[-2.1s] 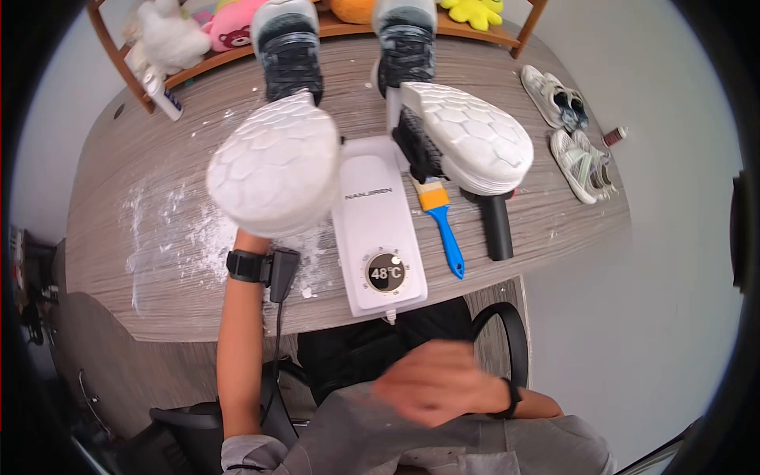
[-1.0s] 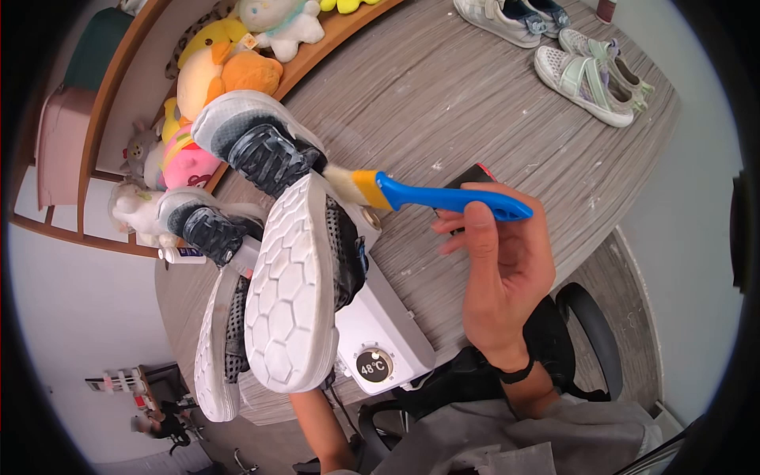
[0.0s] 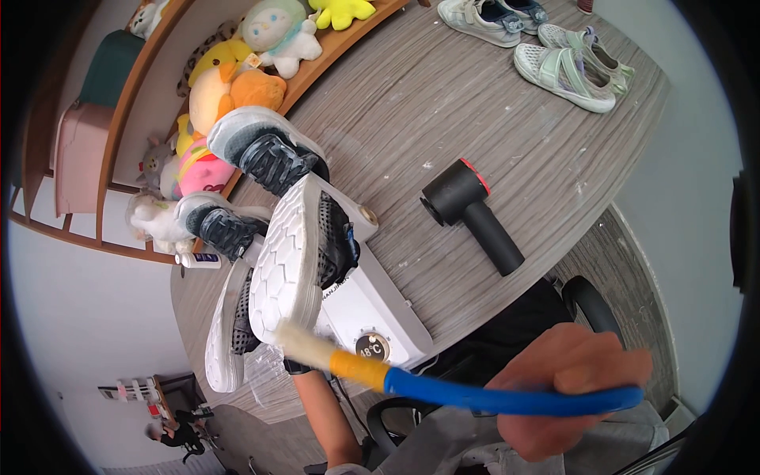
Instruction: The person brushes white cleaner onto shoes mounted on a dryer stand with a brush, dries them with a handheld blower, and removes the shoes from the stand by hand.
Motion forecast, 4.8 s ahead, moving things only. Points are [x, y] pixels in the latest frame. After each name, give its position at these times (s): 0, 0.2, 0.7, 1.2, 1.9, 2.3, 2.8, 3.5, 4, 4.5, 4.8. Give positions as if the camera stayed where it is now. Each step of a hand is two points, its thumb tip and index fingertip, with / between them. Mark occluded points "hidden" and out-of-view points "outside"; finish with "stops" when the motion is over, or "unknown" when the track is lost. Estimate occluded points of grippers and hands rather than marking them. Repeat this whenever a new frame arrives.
blue-handled brush: [427, 389] [477, 285] [421, 291] [436, 284] [370, 418] [338, 357] [331, 425] [293, 379] [262, 380] [237, 288] [250, 324]
left hand: [294, 300]/[287, 288] [292, 293]/[286, 276] [297, 294]/[290, 277] [301, 291]/[293, 278] [304, 286]/[293, 274] [298, 281]/[288, 267] [280, 282]/[273, 265] [269, 265]/[272, 248] [259, 271]/[270, 269] stops
right hand: [578, 431]/[587, 358] [538, 333]/[561, 290] [471, 336]/[494, 293] [463, 296]/[486, 281] [445, 443]/[452, 429] [390, 393]/[373, 385] [403, 460]/[406, 468] [356, 420]/[347, 421] [298, 418]/[291, 408] [272, 343]/[254, 333] [276, 363]/[260, 361]

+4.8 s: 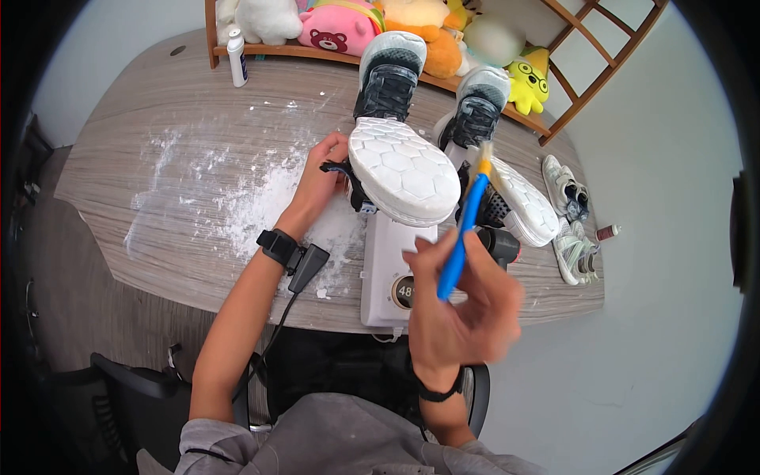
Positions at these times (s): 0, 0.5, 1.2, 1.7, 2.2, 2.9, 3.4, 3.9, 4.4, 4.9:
blue-handled brush: [476, 196] [466, 250] [645, 179] [537, 82] [525, 101] [523, 98] [536, 93] [561, 80] [552, 77] [558, 125]
left hand: [347, 140]/[352, 151] [347, 137]/[358, 145] [364, 133]/[375, 126] [386, 103]/[393, 101] [398, 108]/[404, 107] [403, 113]/[408, 113] [401, 115]/[407, 116] [402, 119]/[408, 120] [407, 124]/[411, 126] [433, 127]/[436, 130]
right hand: [424, 240]/[465, 229] [434, 310]/[480, 309] [688, 242]/[691, 208] [576, 61]/[566, 67] [548, 73]/[538, 73] [546, 59]/[537, 66] [550, 51]/[539, 57] [561, 53]/[549, 57] [566, 52]/[554, 56] [573, 104]/[561, 103]

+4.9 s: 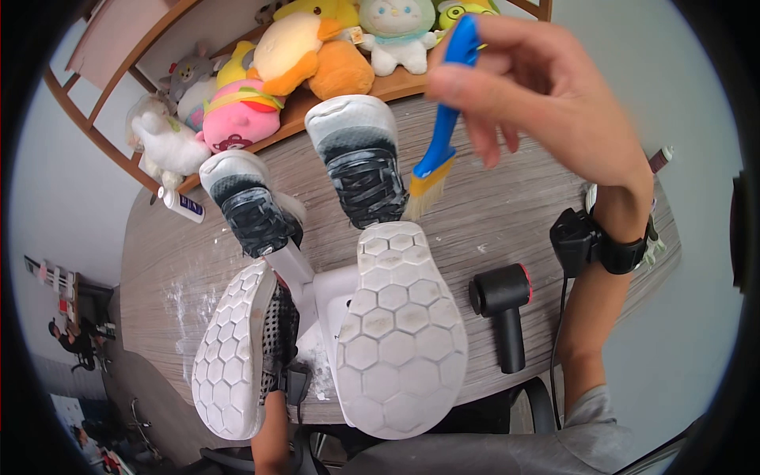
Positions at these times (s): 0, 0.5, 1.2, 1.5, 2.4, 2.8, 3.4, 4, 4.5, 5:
blue-handled brush: [442, 140] [458, 61] [450, 143] [477, 97] [424, 75] [186, 242] [229, 230] [225, 233] [223, 283] [183, 199]
left hand: [361, 179]/[371, 176] [380, 174]/[388, 174] [410, 178]/[417, 181] [397, 182]/[404, 185] [337, 208]/[345, 210] [283, 268]/[292, 267] [277, 267]/[285, 269] [276, 265]/[286, 268] [284, 257]/[292, 262] [279, 261]/[286, 267]
right hand: [436, 75]/[435, 79] [506, 34]/[486, 61] [463, 105]/[458, 120] [521, 26]/[522, 77] outside/[490, 35] [147, 216]/[188, 192] [218, 232]/[237, 208] [210, 221]/[227, 191] [211, 278]/[232, 248] [147, 138]/[194, 119]

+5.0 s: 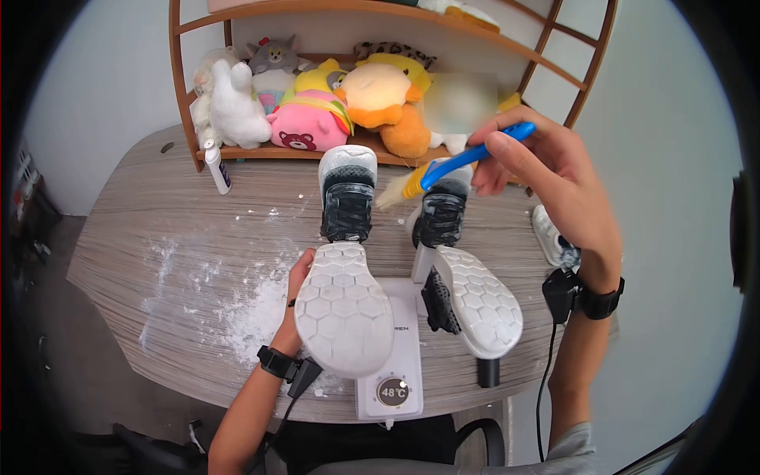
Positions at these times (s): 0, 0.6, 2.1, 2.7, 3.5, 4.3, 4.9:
blue-handled brush: [442, 169] [421, 209] [426, 184] [415, 211] [416, 162] [419, 163] [323, 155]
left hand: [321, 256]/[323, 265] [329, 254]/[329, 261] [335, 267]/[334, 275] [338, 269]/[338, 275] [345, 266]/[344, 273] [327, 262]/[328, 268] [326, 260]/[330, 264]
right hand: [494, 142]/[478, 142] [437, 215]/[434, 206] [453, 198]/[442, 189] [468, 183]/[456, 181] [497, 156]/[482, 148] [499, 126]/[477, 126] [310, 118]/[344, 125]

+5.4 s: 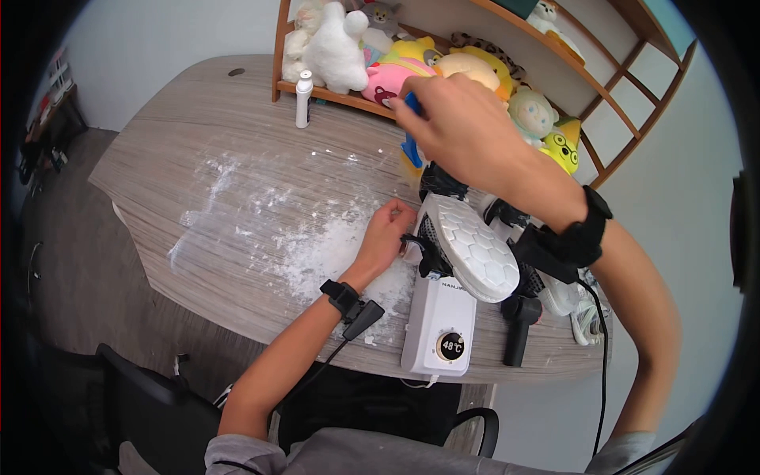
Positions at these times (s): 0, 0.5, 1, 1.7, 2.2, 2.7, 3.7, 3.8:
blue-handled brush: [411, 140] [419, 82] [432, 147] [633, 288] [530, 330] [503, 277] [520, 313] [525, 337]
left hand: [413, 210]/[413, 220] [414, 212]/[413, 221] [412, 210]/[412, 216] [410, 212]/[412, 220] [365, 254]/[370, 236] [346, 246]/[355, 231] [332, 249]/[344, 235] [328, 248]/[339, 233]
right hand: [400, 101]/[424, 113] [408, 33]/[439, 69] [433, 108]/[432, 100] [672, 354]/[670, 315] [562, 374]/[558, 362] [503, 325]/[511, 305] [524, 352]/[532, 334] [545, 384]/[541, 364]

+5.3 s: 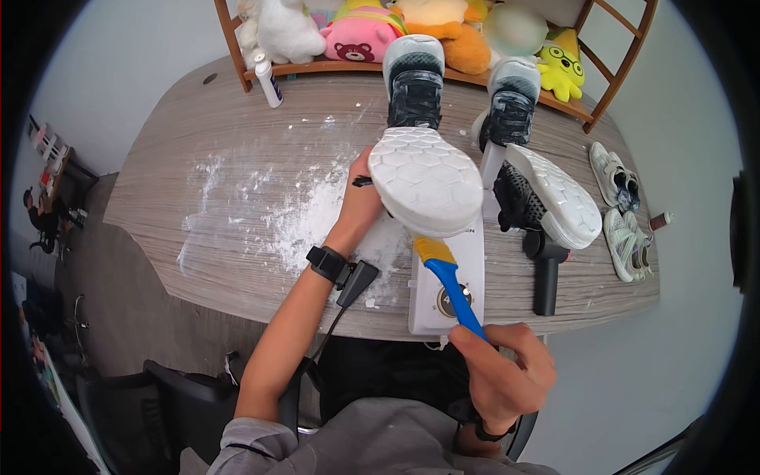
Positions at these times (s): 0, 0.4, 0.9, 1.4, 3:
blue-handled brush: [446, 274] [455, 294] [474, 359] [434, 291] [611, 346]
left hand: [397, 161]/[397, 150] [388, 154]/[391, 159] [391, 158]/[392, 162] [390, 157]/[393, 163] [388, 161]/[393, 168]
right hand: [454, 354]/[456, 327] [441, 372]/[446, 372] [450, 409]/[439, 428] [403, 389]/[401, 390] [638, 393]/[646, 376]

